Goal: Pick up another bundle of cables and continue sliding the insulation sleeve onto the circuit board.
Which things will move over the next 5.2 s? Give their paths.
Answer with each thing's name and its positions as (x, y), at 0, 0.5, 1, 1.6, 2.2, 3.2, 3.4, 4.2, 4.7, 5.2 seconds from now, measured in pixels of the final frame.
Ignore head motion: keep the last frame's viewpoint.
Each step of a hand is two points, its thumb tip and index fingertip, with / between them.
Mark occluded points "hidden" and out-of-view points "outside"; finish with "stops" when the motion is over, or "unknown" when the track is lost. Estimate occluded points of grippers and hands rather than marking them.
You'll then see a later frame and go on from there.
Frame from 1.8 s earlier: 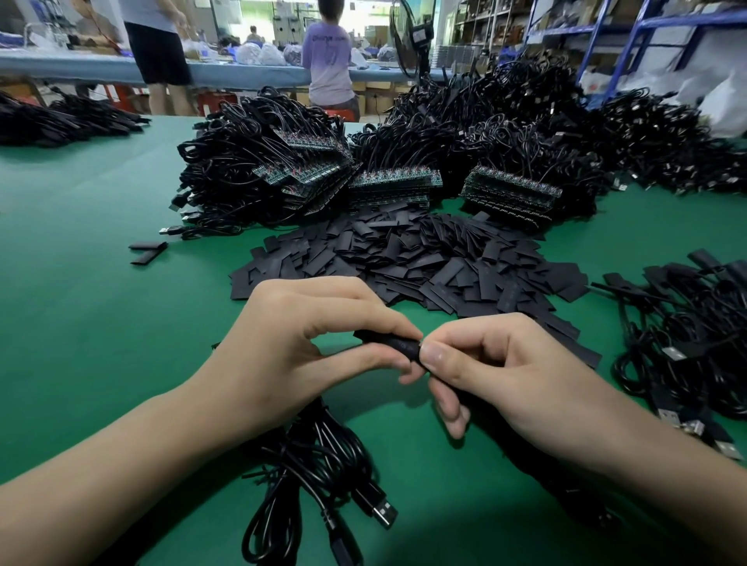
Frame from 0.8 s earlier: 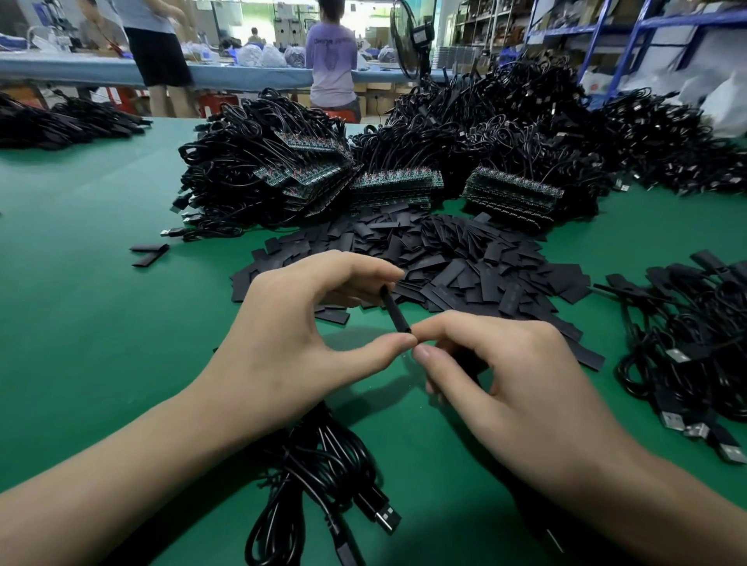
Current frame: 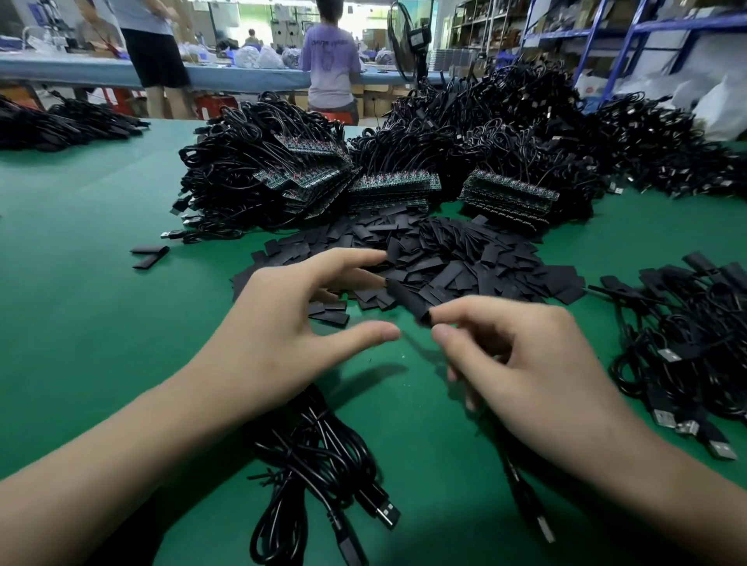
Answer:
black USB cable with circuit board: (496, 432) (648, 362) (660, 336) stops
black USB cable with circuit board: (341, 447) (341, 447) (341, 442) (410, 478) (412, 485) (523, 438) (521, 445) (521, 450) (508, 449) (519, 457)
black USB cable with circuit board: (308, 469) (308, 469) (303, 474) (372, 512) (372, 509) (330, 486) stops
black USB cable with circuit board: (282, 502) (282, 502) (283, 515) (343, 544) (355, 546) (347, 507) stops
black USB cable with circuit board: hidden (146, 529) (154, 527) (227, 518) (237, 517) (191, 521) stops
black insulation sleeve: (407, 300) (593, 289) (630, 284) stops
black insulation sleeve: hidden hidden hidden hidden hidden hidden hidden (417, 323) (386, 313) (391, 335)
left hand: (398, 327)/(393, 261) (305, 341)/(288, 341) (303, 352)/(280, 322) (414, 340)/(411, 320) (405, 338)/(407, 354) (432, 267)/(438, 255) (432, 263)/(428, 256) (439, 343)/(438, 313) (400, 327)/(404, 305) (403, 350)/(411, 323)
right hand: (435, 328)/(424, 339) (591, 301)/(599, 288) (653, 316)/(670, 312) (409, 318)/(443, 360) (409, 324)/(442, 369) (464, 288)/(459, 332) (450, 310)/(446, 343) (450, 309)/(453, 352) (437, 323)/(437, 342) (433, 341)/(443, 366)

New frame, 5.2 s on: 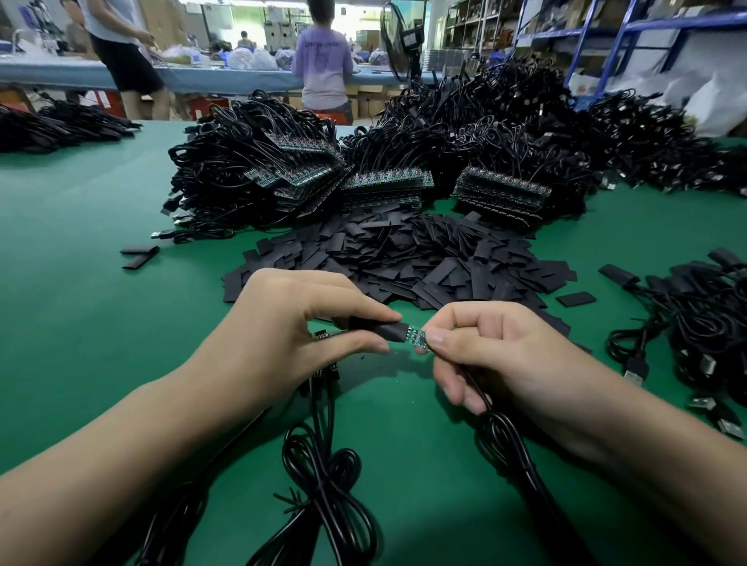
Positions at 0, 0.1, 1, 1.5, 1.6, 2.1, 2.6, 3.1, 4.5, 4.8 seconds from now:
black USB cable with circuit board: (509, 449) (511, 449) (504, 437) (518, 433) (515, 427) (507, 428) (496, 425) (497, 430) (483, 436) (487, 430)
black insulation sleeve: (381, 329) (381, 329) (387, 324) (391, 334) (390, 327) (389, 335) (393, 308) (392, 299) stops
left hand: (393, 344)/(400, 317) (391, 342)/(397, 311) (397, 336)/(403, 311) (403, 344)/(408, 322) (399, 334)/(405, 316) (402, 340)/(410, 320) (400, 323)/(402, 271) (402, 333)/(397, 261) (406, 329)/(396, 281) (403, 318)/(388, 262)
right hand: (424, 335)/(433, 359) (425, 334)/(429, 358) (427, 338)/(427, 356) (417, 344)/(422, 364) (422, 334)/(416, 357) (421, 341)/(416, 364) (420, 333)/(411, 334) (416, 336)/(410, 337) (412, 345)/(401, 338) (421, 333)/(403, 318)

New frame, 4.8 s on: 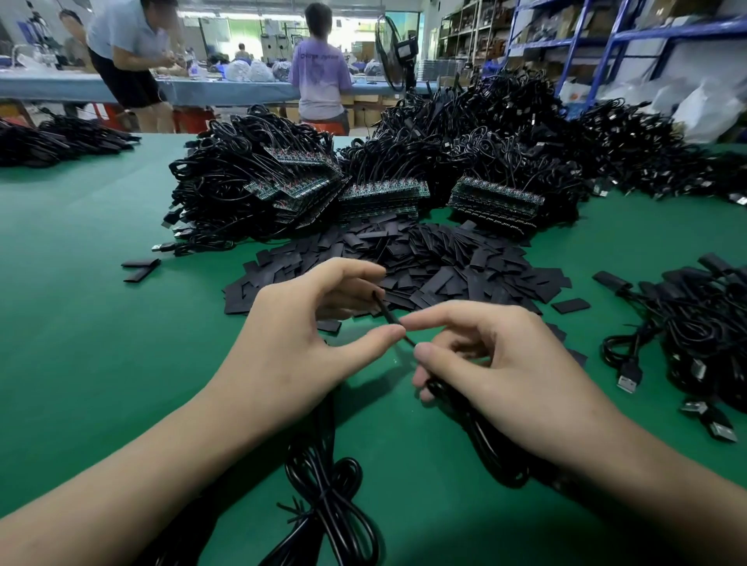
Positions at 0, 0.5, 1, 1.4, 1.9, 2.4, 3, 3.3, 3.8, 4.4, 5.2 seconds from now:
black USB cable with circuit board: (484, 438) (676, 351) hidden hidden hidden hidden hidden hidden hidden hidden hidden
black USB cable with circuit board: (322, 490) (322, 490) (342, 514) (356, 510) (365, 446) (597, 400) (576, 453) (577, 454) (564, 471) (554, 461) (542, 450)
black USB cable with circuit board: (337, 510) (337, 510) (350, 529) (361, 530) (399, 456) (275, 420) (329, 425) stops
black USB cable with circuit board: (187, 531) (187, 531) (195, 542) (220, 529) (196, 536) (182, 507) (199, 534) stops
black insulation sleeve: (388, 314) (613, 281) hidden hidden hidden hidden hidden hidden hidden hidden hidden
black insulation sleeve: hidden hidden hidden hidden hidden hidden hidden hidden (404, 323) (384, 324) (389, 330)
left hand: (401, 329)/(386, 274) (339, 343)/(318, 349) (357, 360)/(359, 352) (378, 347)/(379, 341) (333, 291)/(334, 294) (315, 289)/(321, 277) (403, 300)/(405, 288) (400, 289)/(397, 293) (424, 333)/(425, 322) (396, 342)/(395, 317) (397, 340)/(402, 317)
right hand: (419, 342)/(401, 328) (593, 297)/(614, 285) (543, 274)/(555, 267) (383, 320)/(409, 367) (463, 260)/(442, 305) (589, 165)/(584, 217) (442, 306)/(455, 333) (448, 300)/(463, 326) (424, 318)/(438, 346) (425, 333)/(433, 374) (425, 340)/(431, 368)

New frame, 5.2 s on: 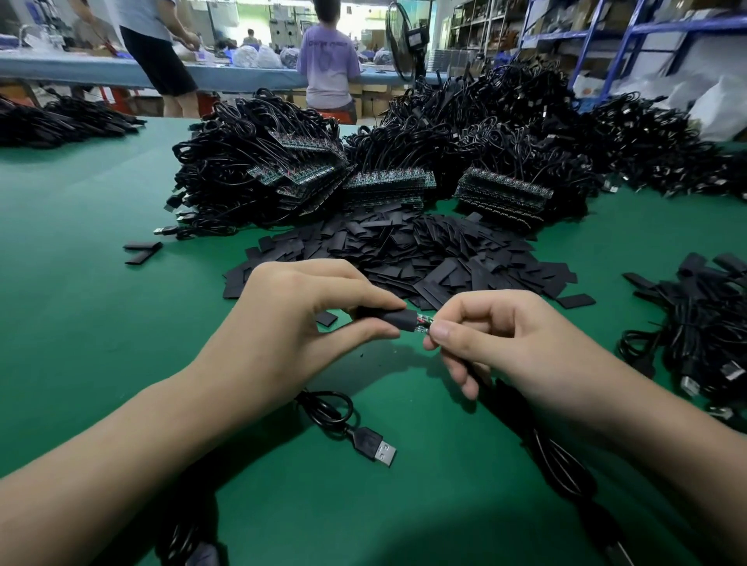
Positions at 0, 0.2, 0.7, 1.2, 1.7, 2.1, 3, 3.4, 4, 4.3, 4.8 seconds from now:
black USB cable with circuit board: (543, 443) (553, 449) (555, 452) (534, 441) (512, 432) (555, 394) hidden hidden hidden hidden hidden
black USB cable with circuit board: (324, 410) (324, 410) (324, 410) (324, 410) (324, 410) (324, 410) (331, 438) (351, 493) (396, 503) (412, 500) (521, 439)
black USB cable with circuit board: (187, 519) (187, 519) (187, 519) (187, 519) (187, 519) (187, 519) (187, 491) (201, 494) (223, 496) (247, 498) (180, 500)
black insulation sleeve: (390, 317) (394, 328) (397, 329) (397, 322) (402, 291) (464, 247) hidden hidden hidden hidden hidden
left hand: (398, 328)/(403, 305) (404, 337)/(407, 313) (406, 334)/(413, 311) (403, 327)/(407, 299) (404, 311)/(387, 264) (334, 267)/(331, 269) (308, 338)/(299, 322) (356, 362)/(344, 322) (400, 328)/(391, 333) (401, 318)/(398, 328) (355, 303)/(349, 300)
right hand: (427, 329)/(432, 358) (422, 337)/(428, 367) (420, 339)/(423, 367) (421, 330)/(413, 355) (423, 320)/(408, 337) (482, 274)/(475, 293) (536, 302)/(531, 285) (360, 327)/(383, 357) (392, 302)/(394, 349) (403, 308)/(391, 343) (441, 272)/(458, 318)

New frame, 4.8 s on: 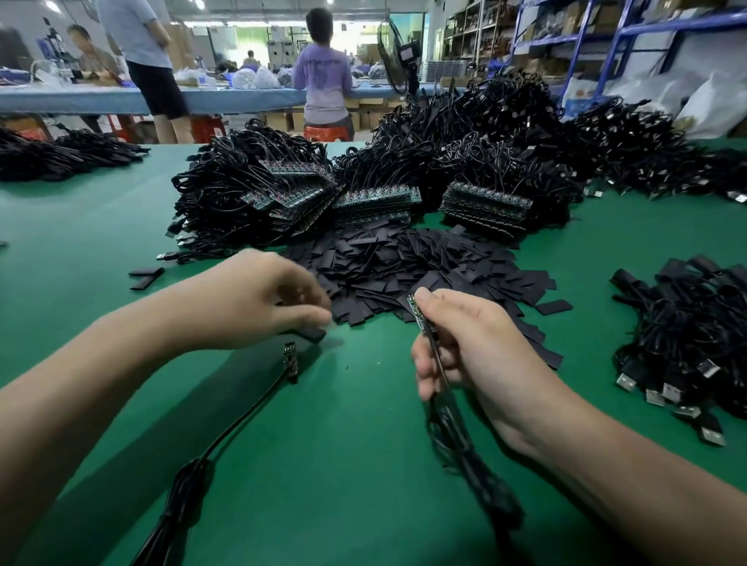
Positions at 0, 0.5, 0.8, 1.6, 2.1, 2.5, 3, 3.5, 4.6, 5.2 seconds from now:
black USB cable with circuit board: (455, 438) (485, 427) (486, 423) (478, 424) (477, 429) (483, 435) (482, 435) (477, 440) (463, 427) (441, 416)
black insulation sleeve: hidden hidden (374, 297) (353, 339) (356, 346) (355, 349) (357, 349) (358, 351) (352, 342) (358, 330)
left hand: (337, 320)/(334, 317) (381, 293)/(382, 282) (388, 305)/(381, 290) (364, 348)/(363, 334) (367, 349)/(373, 340) (370, 356)/(375, 342) (369, 371)/(375, 343) (372, 363)/(373, 337) (362, 346)/(366, 335) (358, 335)/(361, 312)
right hand: (412, 288)/(426, 331) (418, 300)/(412, 324) (416, 299)/(404, 318) (395, 335)/(388, 363) (388, 343)/(387, 370) (389, 346)/(386, 374) (389, 345)/(384, 372) (382, 351)/(384, 369) (389, 358)/(395, 380) (386, 340)/(371, 362)

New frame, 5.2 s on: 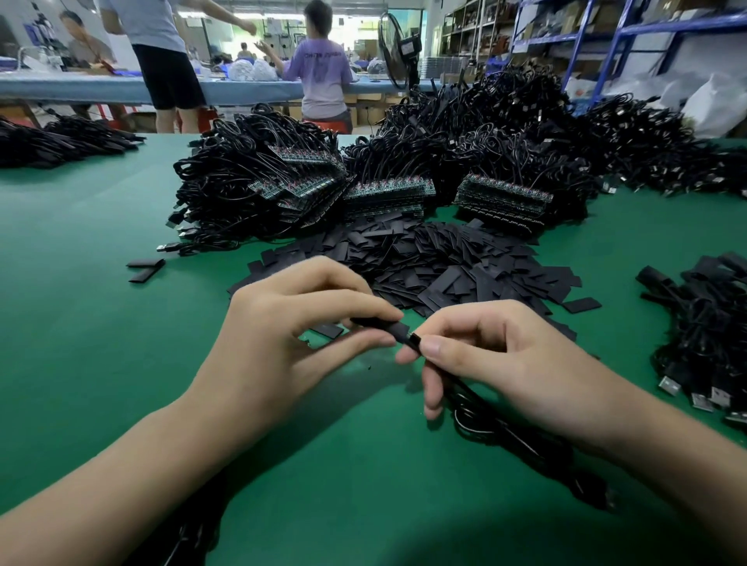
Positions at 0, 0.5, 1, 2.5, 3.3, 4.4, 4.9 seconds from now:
black USB cable with circuit board: (502, 427) (475, 424) (469, 421) (466, 431) (731, 326) outside outside
black USB cable with circuit board: (196, 525) (196, 525) (196, 525) (196, 525) (197, 527) (653, 471) (628, 467)
black insulation sleeve: (388, 328) (386, 312) (387, 311) (390, 325) (672, 240) (689, 274) (689, 274)
left hand: (387, 333)/(391, 308) (406, 349)/(395, 269) (392, 344)/(394, 284) (395, 344)/(397, 314) (328, 390)/(319, 348) (436, 279)/(411, 278) (392, 261)/(390, 265)
right hand: (419, 339)/(403, 363) (415, 348)/(406, 370) (407, 352)/(404, 373) (407, 354)/(402, 370) (692, 281)/(714, 282) (473, 285)/(495, 333) (465, 290)/(459, 336)

